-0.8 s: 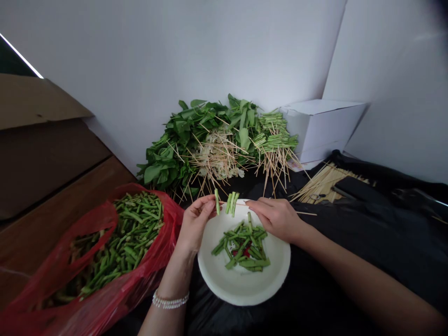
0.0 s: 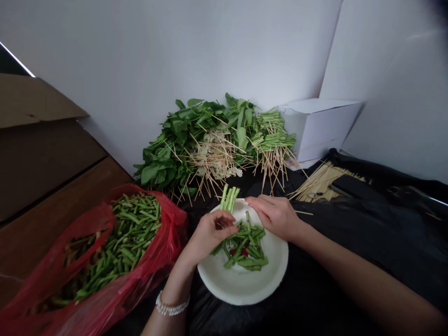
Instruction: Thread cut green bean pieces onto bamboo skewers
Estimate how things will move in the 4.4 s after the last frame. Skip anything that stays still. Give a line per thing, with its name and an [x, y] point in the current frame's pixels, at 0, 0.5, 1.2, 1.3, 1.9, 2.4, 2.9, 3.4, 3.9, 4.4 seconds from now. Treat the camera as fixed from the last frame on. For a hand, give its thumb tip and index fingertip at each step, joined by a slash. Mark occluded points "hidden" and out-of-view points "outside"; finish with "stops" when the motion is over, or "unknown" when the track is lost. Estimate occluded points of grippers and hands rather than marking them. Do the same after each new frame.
green bean piece: [224, 196] [224, 196] [224, 199] [223, 201] [222, 202] stops
left hand: [240, 230]/[237, 225] [242, 249]/[243, 249] [214, 204]/[213, 202] [213, 204]/[213, 200] [213, 203]/[213, 200] [212, 203]/[209, 200] [213, 205]/[211, 202] [215, 206]/[213, 202] [218, 208]/[216, 207] [222, 209]/[220, 207]

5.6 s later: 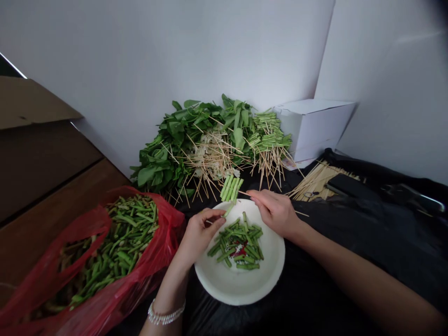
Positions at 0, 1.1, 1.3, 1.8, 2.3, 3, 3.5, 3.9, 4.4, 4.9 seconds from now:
bamboo skewer with green beans: [244, 193] [238, 203] [238, 204] [240, 205] [229, 190] [270, 157] hidden hidden hidden hidden
bamboo skewer: hidden hidden hidden hidden hidden hidden hidden [292, 192] [271, 188] [251, 201]
green bean piece: [228, 188] [221, 202] [221, 203] [225, 204] [201, 192] hidden hidden hidden hidden hidden
green bean piece: [225, 188] [218, 202] [217, 203] [221, 204] [197, 193] hidden hidden hidden hidden hidden
green bean piece: [229, 208] [211, 198] [212, 199] [218, 202] [192, 195] hidden hidden hidden hidden hidden
left hand: [227, 219]/[228, 214] [210, 206]/[209, 201] [210, 207]/[211, 203] [219, 209]/[221, 205] [205, 205]/[203, 200] [213, 206]/[211, 195] [215, 207]/[215, 200] [232, 224]/[237, 220] [232, 234]/[238, 234] [223, 213]/[224, 204]
right hand: [256, 201]/[246, 195] [252, 208]/[241, 204] [252, 209]/[241, 205] [251, 210]/[238, 206] [265, 186]/[262, 188] [274, 176]/[272, 181] unknown

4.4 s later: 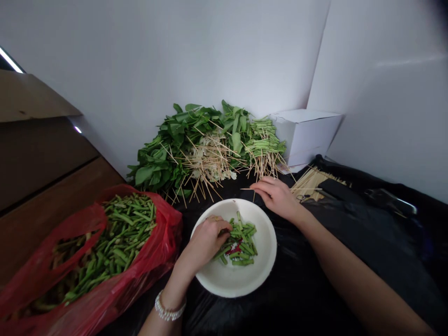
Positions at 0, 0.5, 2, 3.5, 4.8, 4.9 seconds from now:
bamboo skewer: [266, 189] [248, 201] [249, 212] [248, 208] stops
green bean piece: hidden [218, 209] [219, 214] [234, 208] stops
left hand: [228, 233]/[234, 233] [221, 212]/[221, 204] [222, 214]/[222, 213] [224, 236]/[234, 235] [216, 210]/[215, 203] [216, 210]/[216, 203]
right hand: [258, 190]/[251, 189] [249, 203]/[237, 199] [245, 215]/[234, 212] [244, 209]/[237, 210] stops

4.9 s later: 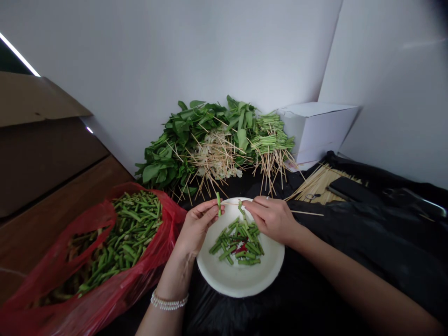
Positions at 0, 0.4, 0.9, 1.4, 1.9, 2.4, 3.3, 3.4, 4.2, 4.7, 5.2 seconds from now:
green bean piece: [241, 208] [240, 208] [240, 209] [240, 209] [238, 211] [232, 209] [235, 205] [237, 204] [235, 206] stops
green bean piece: [218, 203] [219, 204] [217, 203] [219, 203] [223, 206] [220, 206] [232, 202] [233, 200] [232, 204] stops
left hand: [221, 209]/[220, 202] [221, 208]/[220, 201] [219, 207]/[217, 200] [221, 208]/[218, 202] [225, 212]/[222, 207] [223, 211]/[221, 207] [242, 239]/[245, 239] [238, 229]/[242, 230] [215, 205]/[216, 200] [218, 207]/[220, 201] [221, 210]/[220, 206]

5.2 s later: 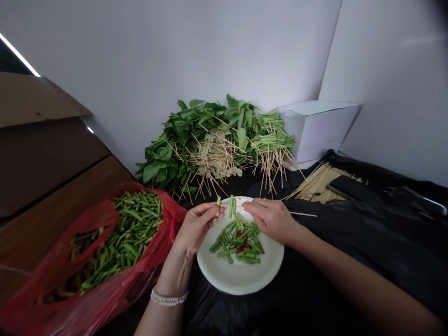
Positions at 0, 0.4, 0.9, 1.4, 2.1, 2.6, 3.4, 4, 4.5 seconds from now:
green bean piece: [218, 203] [227, 204] [228, 204] [228, 203] [228, 202] [228, 203] [229, 209] [229, 201] [229, 201]
green bean piece: hidden hidden hidden hidden [213, 199] [214, 199] [225, 207] [225, 199] [225, 200]
left hand: [221, 209]/[220, 205] [230, 216]/[229, 209] [230, 232]/[235, 229] [227, 226]/[235, 225] [215, 205]/[214, 198] [216, 206]/[213, 199] [225, 212]/[222, 207] [242, 234]/[245, 237] [222, 209]/[214, 200]

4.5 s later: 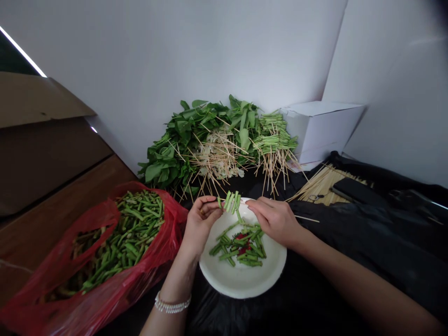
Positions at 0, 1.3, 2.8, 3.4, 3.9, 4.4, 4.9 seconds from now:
left hand: [224, 210]/[216, 200] [219, 207]/[216, 203] [227, 237]/[224, 237] [228, 224]/[234, 222] [220, 207]/[218, 202] [221, 209]/[216, 203] [223, 212]/[217, 207]

